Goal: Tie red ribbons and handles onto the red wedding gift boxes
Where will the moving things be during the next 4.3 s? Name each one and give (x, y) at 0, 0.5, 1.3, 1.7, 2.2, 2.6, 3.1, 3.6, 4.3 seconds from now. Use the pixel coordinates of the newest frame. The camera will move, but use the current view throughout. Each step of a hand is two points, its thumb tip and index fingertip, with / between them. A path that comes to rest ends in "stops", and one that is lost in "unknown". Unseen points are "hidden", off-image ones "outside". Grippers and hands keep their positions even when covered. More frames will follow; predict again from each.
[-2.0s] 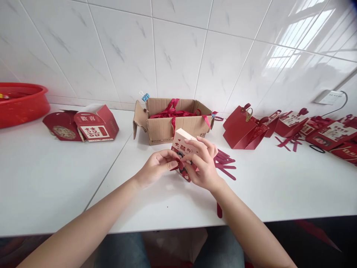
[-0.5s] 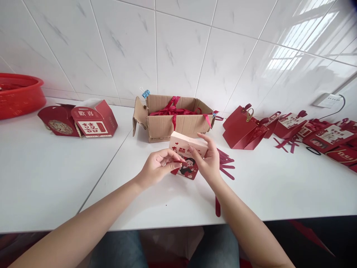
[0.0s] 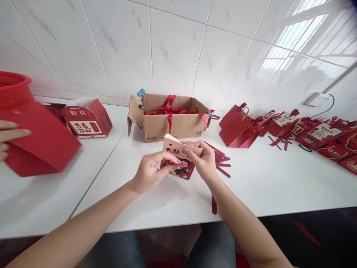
gift box with cartoon couple print: (180, 157) (177, 160) (176, 164) (174, 166) (173, 165) (172, 166) (176, 188) (178, 194) (179, 197)
dark red handle strap: (174, 165) (165, 153) (169, 157) (170, 160) (169, 160) (163, 161) (165, 172) (166, 178) (166, 178)
left hand: (178, 165)/(177, 165) (168, 151)/(166, 151) (173, 156)/(171, 158) (171, 157)/(171, 160) (171, 156)/(169, 159) (171, 157)/(167, 156) (173, 174)/(172, 174) (175, 180)/(175, 182) (176, 182)/(174, 186)
right hand: (185, 149)/(187, 150) (185, 152)/(188, 151) (184, 151)/(187, 153) (183, 161)/(180, 157) (183, 160)/(178, 156) (182, 163)/(176, 162) (191, 168)/(180, 167) (177, 179)/(178, 178) (176, 182)/(179, 175)

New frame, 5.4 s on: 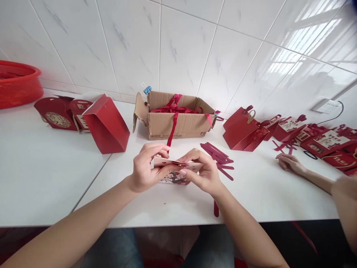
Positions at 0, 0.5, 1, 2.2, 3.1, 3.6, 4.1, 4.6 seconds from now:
gift box with cartoon couple print: (176, 172) (176, 174) (188, 160) (182, 158) (180, 155) (180, 159) stops
dark red handle strap: (170, 166) (167, 175) (175, 159) (166, 168) (167, 159) (167, 162) (165, 170) (164, 167)
left hand: (178, 166)/(166, 148) (182, 164)/(174, 140) (180, 162)/(167, 147) (175, 158)/(179, 153) (178, 162)/(184, 158) (178, 170)/(183, 161) (177, 174)/(182, 171) (178, 169)/(181, 170)
right hand: (180, 173)/(183, 165) (183, 170)/(186, 167) (196, 153)/(201, 153) (181, 169)/(182, 172) (183, 165)/(182, 169) (183, 166)/(183, 168) (187, 168)/(183, 176) (184, 169)/(181, 168)

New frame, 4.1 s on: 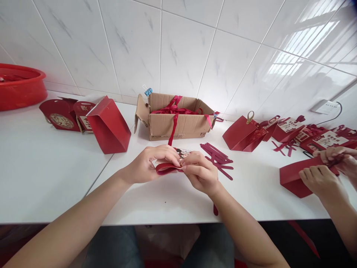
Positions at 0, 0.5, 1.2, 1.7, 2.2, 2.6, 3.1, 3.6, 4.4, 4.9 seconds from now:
gift box with cartoon couple print: (178, 159) (178, 160) (179, 161) (179, 158) (180, 165) (181, 167) (180, 168) (207, 146) (242, 138) (236, 130)
dark red handle strap: (165, 168) (163, 165) (164, 168) (167, 167) (172, 158) (172, 160) (171, 154) (236, 127) (244, 121) (247, 119)
left hand: (177, 172)/(181, 170) (178, 167)/(181, 169) (177, 169)/(182, 171) (177, 167)/(181, 170) (179, 163)/(183, 154) (180, 163)/(181, 160) (181, 157)/(178, 156) (175, 151)/(168, 137) (176, 161)/(176, 144) (148, 132)/(126, 116)
right hand: (187, 167)/(182, 174) (184, 168)/(181, 166) (181, 172)/(180, 167) (180, 172)/(177, 166) (185, 166)/(185, 164) (186, 165)/(185, 166) (182, 164)/(182, 157) (223, 134)/(222, 133) (233, 153)/(252, 152) (240, 141)/(248, 144)

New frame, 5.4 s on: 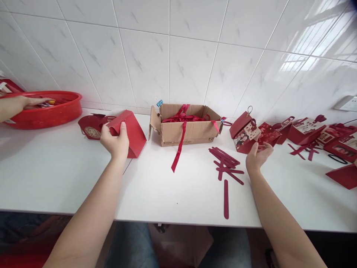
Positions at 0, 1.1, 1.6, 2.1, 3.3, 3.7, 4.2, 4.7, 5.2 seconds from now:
plain red gift box: (129, 134) (193, 163) (198, 162) (214, 170) (216, 174) (217, 173) (215, 172) (201, 154) (201, 150)
cardboard box of red ribbons: (187, 125) (187, 125) (187, 125) (186, 122) (198, 122) (199, 121) (202, 121) (189, 123) (189, 123)
small gold fastener: hidden hidden hidden hidden hidden hidden (206, 117) (192, 154) (191, 172)
left hand: (123, 123)/(117, 124) (186, 165)/(186, 163) (180, 138)/(179, 132) (170, 142)/(174, 144) (196, 133)/(198, 132) (199, 131)/(198, 132) (208, 119)/(203, 119) (191, 155)/(191, 156) (191, 170)/(187, 174)
right hand: (256, 143)/(262, 142) (201, 170)/(205, 164) (202, 165)/(203, 163) (216, 151)/(217, 153) (218, 160)/(218, 158) (218, 159)/(214, 157) (217, 155)/(214, 155) (203, 145)/(205, 143) (198, 171)/(198, 165)

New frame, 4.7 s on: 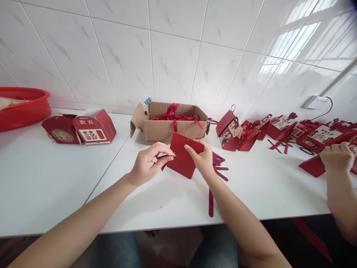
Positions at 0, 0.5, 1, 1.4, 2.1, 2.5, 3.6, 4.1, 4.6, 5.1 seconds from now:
plain red gift box: (184, 155) (182, 150) (183, 149) (183, 150) (185, 151) (185, 155) (179, 163) (177, 164) (174, 164) (174, 167)
dark red handle strap: hidden (174, 174) (174, 179) (175, 188) (173, 178) (167, 165) (155, 159) (160, 158) (160, 154) (159, 158)
small gold fastener: (173, 155) (171, 175) (172, 179) (171, 185) (171, 171) (169, 161) (168, 155) (175, 160) hidden hidden
left hand: (172, 157)/(172, 158) (170, 173)/(167, 177) (173, 177)/(171, 180) (171, 182)/(167, 185) (171, 169)/(168, 172) (168, 161)/(167, 162) (166, 156)/(164, 158) (173, 161)/(173, 162) (173, 162)/(173, 164) (171, 164)/(172, 167)
right hand: (186, 145)/(189, 143) (179, 173)/(179, 167) (178, 175)/(175, 179) (175, 182)/(171, 186) (190, 147)/(209, 127) (192, 147)/(197, 136) (187, 152)/(190, 150) (182, 158)/(184, 156) (180, 164)/(180, 163) (181, 166)/(180, 165)

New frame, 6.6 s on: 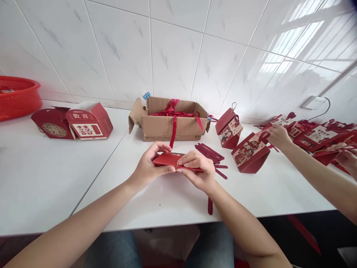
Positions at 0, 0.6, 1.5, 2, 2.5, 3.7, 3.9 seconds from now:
plain red gift box: (174, 162) (187, 149) stops
dark red handle strap: (161, 156) (167, 156) (172, 160) (174, 156) (170, 157) stops
small gold fastener: (178, 163) (182, 158) (187, 152) hidden hidden hidden hidden
left hand: (176, 168)/(169, 151) (171, 142)/(174, 147) (189, 147)/(189, 148) (180, 149)/(184, 149) (181, 155)/(185, 157) (179, 156)/(184, 155) (178, 157)/(183, 156)
right hand: (178, 171)/(186, 173) (187, 156)/(194, 163) (186, 160)/(192, 165) (184, 158)/(190, 164) stops

